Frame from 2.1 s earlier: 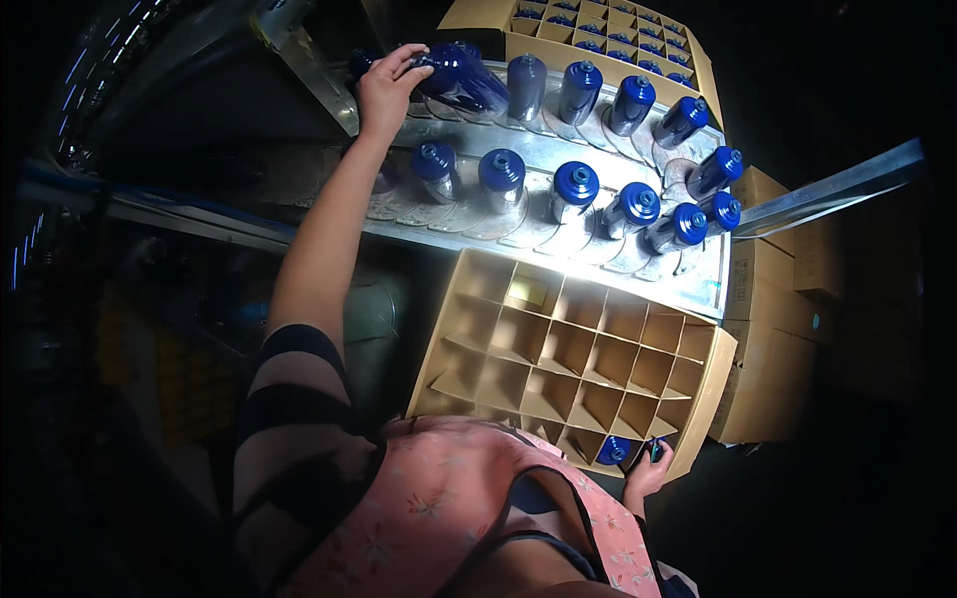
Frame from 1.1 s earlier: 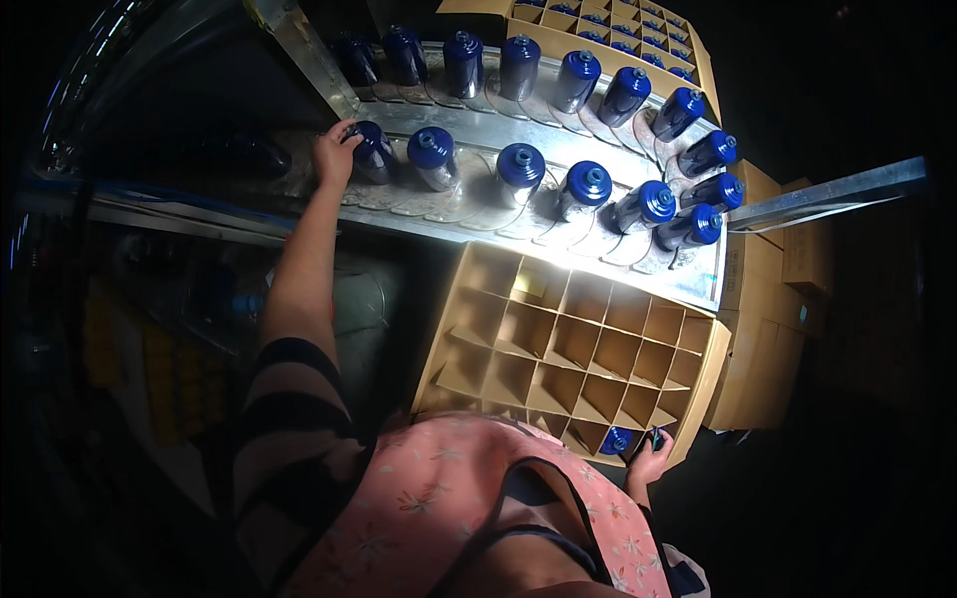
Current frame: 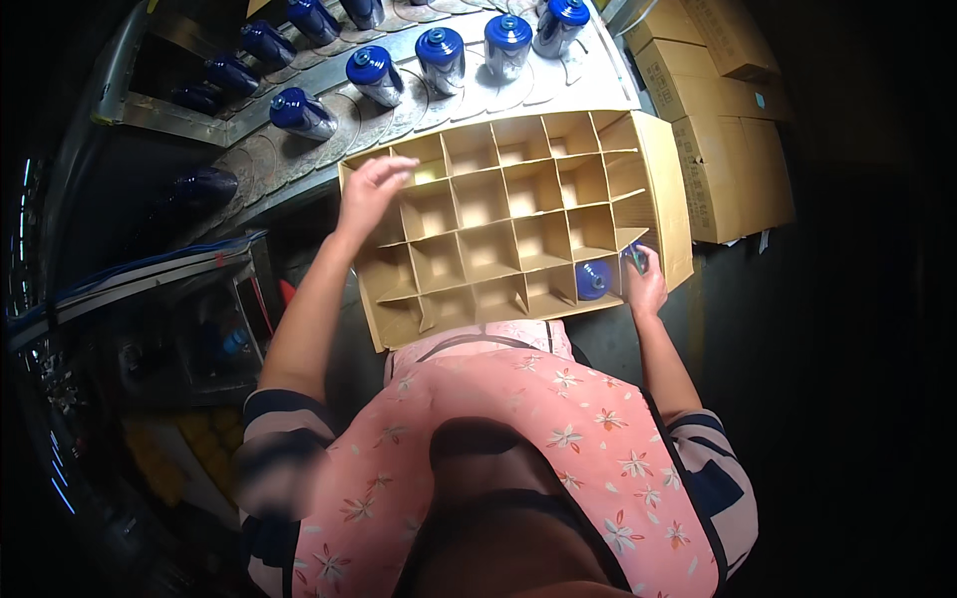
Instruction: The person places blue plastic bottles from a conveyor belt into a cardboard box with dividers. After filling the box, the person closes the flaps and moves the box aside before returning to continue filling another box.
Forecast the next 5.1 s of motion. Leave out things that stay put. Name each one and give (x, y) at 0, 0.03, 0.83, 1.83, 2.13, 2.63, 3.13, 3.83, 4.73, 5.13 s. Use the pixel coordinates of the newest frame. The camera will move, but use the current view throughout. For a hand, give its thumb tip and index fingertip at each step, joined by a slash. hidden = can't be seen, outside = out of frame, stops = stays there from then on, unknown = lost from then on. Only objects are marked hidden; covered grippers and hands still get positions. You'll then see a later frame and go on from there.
empty cardboard box with dividers: (508, 224) (508, 224) (508, 224) (508, 224) (508, 224) (508, 224) (508, 224) (493, 229) (528, 240) (507, 221)
green utility knife: (639, 259) (639, 253) (641, 242) (642, 271) (638, 275) (625, 273) (679, 288) outside (741, 165) (679, 273)
blue plastic bottle: (594, 280) (594, 280) (598, 276) (322, 114) (527, 13) (527, 13) (527, 13) (527, 13) hidden hidden
blue plastic bottle: (632, 257) (633, 250) (631, 247) (635, 275) (629, 278) (617, 273) (637, 264) (570, 13) hidden hidden
blue plastic bottle: hidden hidden hidden (291, 130) (291, 130) (453, 61) (480, 66) (480, 66) hidden hidden
left hand: (405, 174)/(413, 162) (424, 191)/(432, 178) (598, 282)/(609, 268) (349, 94)/(337, 80) (421, 70)/(411, 45) (453, 59)/(449, 43) (407, 126)/(398, 105) (360, 251)/(345, 237) (384, 254)/(367, 242) (362, 292)/(375, 298)
right hand: (631, 262)/(641, 249) (631, 255)/(641, 242) (635, 248)/(646, 235) (633, 274)/(644, 264) (627, 277)/(639, 268) (616, 273)/(628, 263) (660, 270)/(670, 265) outside (727, 158)/(724, 151) (671, 267)/(667, 275)

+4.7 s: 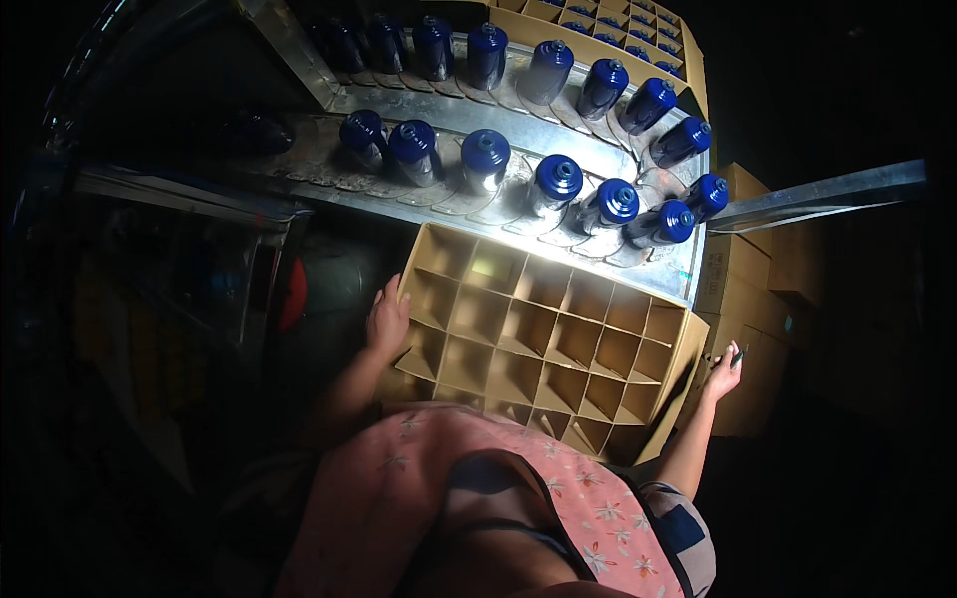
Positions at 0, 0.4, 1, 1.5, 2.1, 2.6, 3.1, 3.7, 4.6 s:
empty cardboard box with dividers: (538, 347) (519, 318) (522, 320) (538, 330) (528, 336) (529, 343) (531, 324) (529, 316) (579, 340)
green utility knife: (736, 357) (639, 420) (651, 416) (746, 224) (648, 73) (630, 82) (613, 181) (682, 245) hidden
blue plastic bottle: hidden hidden (417, 140) (417, 140) (417, 140) (417, 140) (589, 193) (603, 180) hidden
left hand: (411, 298)/(401, 277) (363, 316)/(368, 326) (349, 329)/(347, 338) (431, 264)/(410, 246) (412, 291)/(402, 274) (420, 287)/(406, 274) (433, 262)/(415, 256) (417, 267)/(421, 271) (425, 372)/(443, 357)
right hand: (728, 348)/(728, 341) (634, 413)/(627, 418) (642, 408)/(638, 415) (726, 216)/(741, 204) (626, 76)/(639, 70) (606, 95)/(613, 85) (596, 191)/(601, 179) (668, 249)/(676, 233) (653, 387)/(649, 381)

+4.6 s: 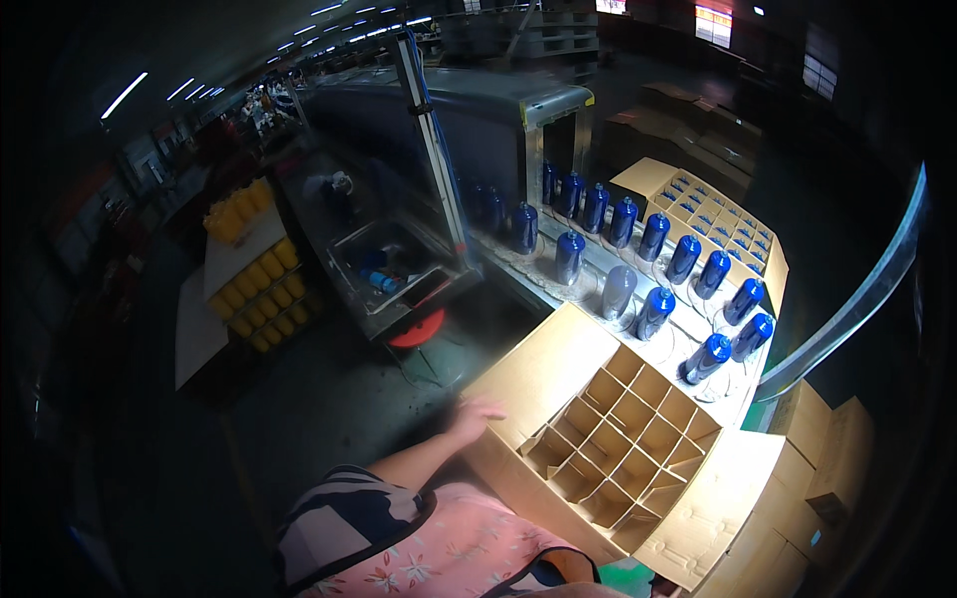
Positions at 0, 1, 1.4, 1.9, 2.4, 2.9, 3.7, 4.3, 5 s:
empty cardboard box with dividers: (621, 448) (537, 429) (529, 438) (543, 440) (536, 443) (494, 468) (688, 584) (782, 511) (819, 388)
green utility knife: hidden (635, 519) (660, 486) (661, 488) (642, 510) (554, 583) outside (829, 541) (872, 386)
left hand: (480, 414)/(503, 410) (447, 495)/(450, 501) (431, 505)/(436, 504) (544, 503)/(545, 493) (461, 502)/(466, 504) (404, 506)/(419, 505) (562, 572)/(571, 564) (712, 484)/(707, 489) (767, 382)/(763, 388)
right hand: (672, 531)/(668, 531) (621, 510)/(631, 509) (646, 480)/(648, 485) (639, 487)/(647, 490) (620, 513)/(627, 512) (547, 585)/(551, 558) outside (829, 533)/(833, 525) (869, 379)/(868, 374)

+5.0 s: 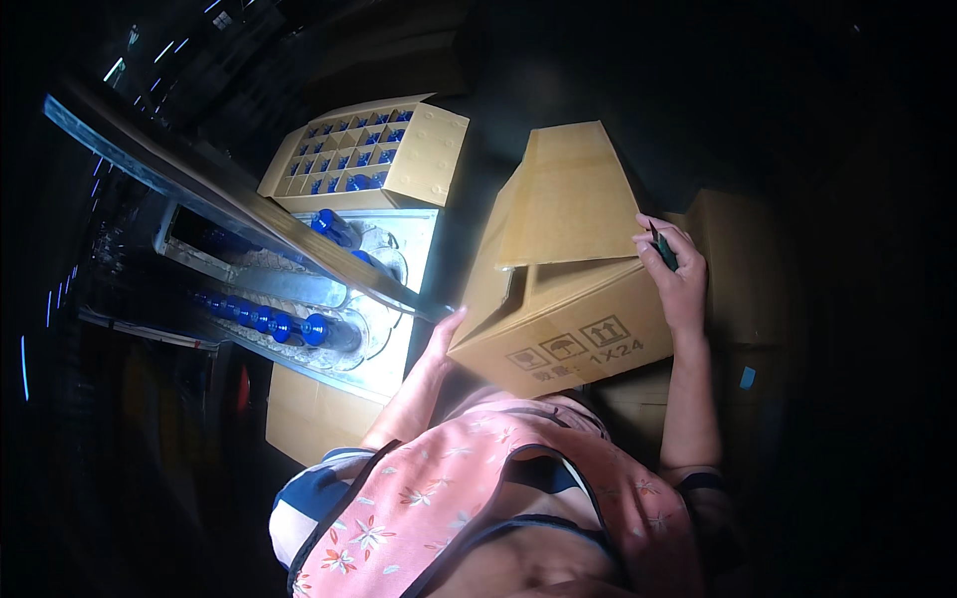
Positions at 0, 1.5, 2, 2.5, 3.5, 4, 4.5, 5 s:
empty cardboard box with dividers: (568, 269) (529, 33) outside outside outside outside (445, 0) (454, 1)
green utility knife: (664, 248) outside outside outside outside outside outside outside
left hand: (461, 303)/(478, 303) (484, 56)/(493, 61) (497, 15)/(505, 21) outside outside outside outside/(449, 2) outside
right hand: (642, 241)/(641, 228) outside outside outside outside outside outside outside

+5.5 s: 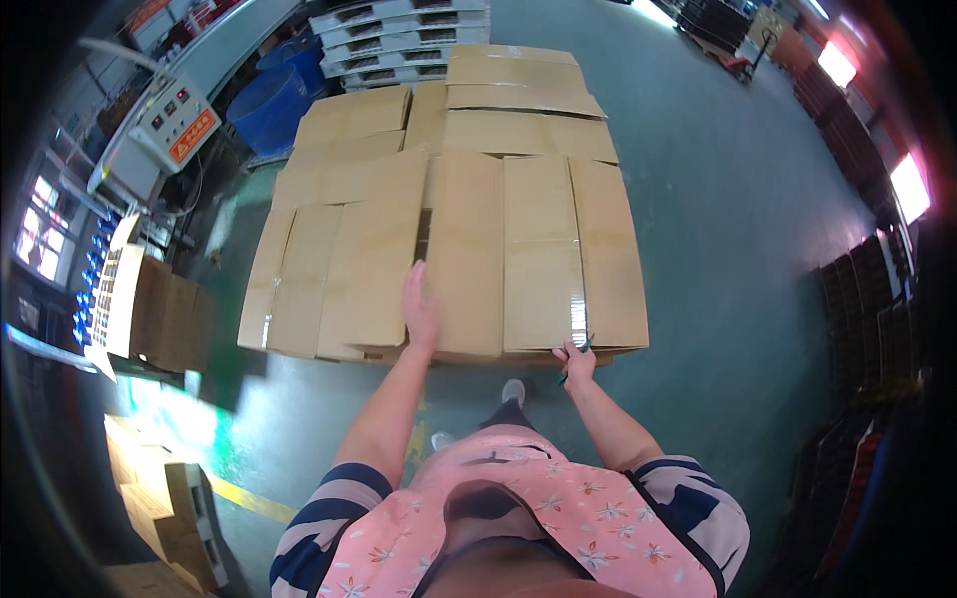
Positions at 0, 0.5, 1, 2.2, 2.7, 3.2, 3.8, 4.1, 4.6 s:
empty cardboard box with dividers: (505, 254) (515, 231) (515, 231) hidden hidden hidden hidden hidden hidden
green utility knife: (583, 350) (497, 332) hidden hidden (145, 341) (142, 313) (143, 325) (146, 327) (138, 305)
left hand: (433, 293)/(424, 272) (396, 418)/(395, 412) (418, 521)/(420, 522) (283, 510)/(283, 509) (210, 483)/(210, 482) (178, 466)/(180, 465) (128, 357)/(137, 361) (133, 332)/(141, 334) (146, 343)/(150, 341)
right hand: (566, 340)/(568, 342) (479, 333)/(474, 338) (351, 379)/(351, 376) (193, 394)/(199, 394) (142, 349)/(145, 347) (141, 323)/(145, 323) (141, 333)/(144, 333) (143, 336)/(147, 334) (136, 312)/(139, 315)

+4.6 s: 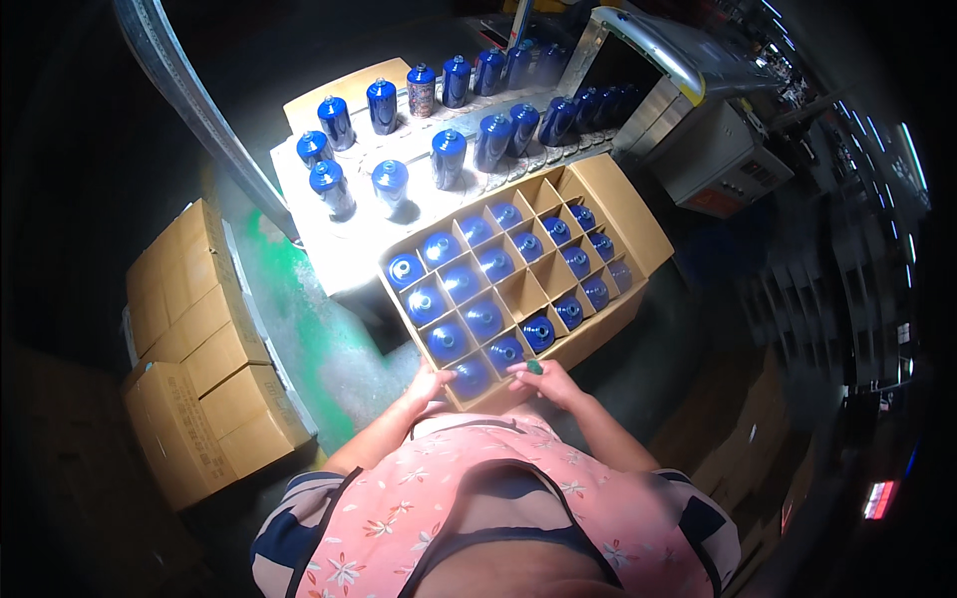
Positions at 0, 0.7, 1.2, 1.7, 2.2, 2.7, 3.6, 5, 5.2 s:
green utility knife: (534, 366) (532, 259) (539, 253) (541, 263) (548, 240) (550, 235) (541, 239) (580, 147) (602, 209)
left hand: (453, 376)/(444, 356) (431, 381)/(418, 368) (393, 284)/(371, 294) (400, 299)/(380, 305) (406, 275)/(385, 281) (416, 265)/(397, 272) (402, 273)/(380, 277) (411, 271)/(396, 275) (384, 270)/(371, 272)
right hand: (522, 373)/(512, 370) (527, 272)/(525, 255) (537, 264)/(531, 256) (539, 274)/(533, 264) (542, 252)/(538, 245) (547, 248)/(542, 241) (535, 251)/(531, 244) (570, 150)/(567, 145) (596, 203)/(596, 199)

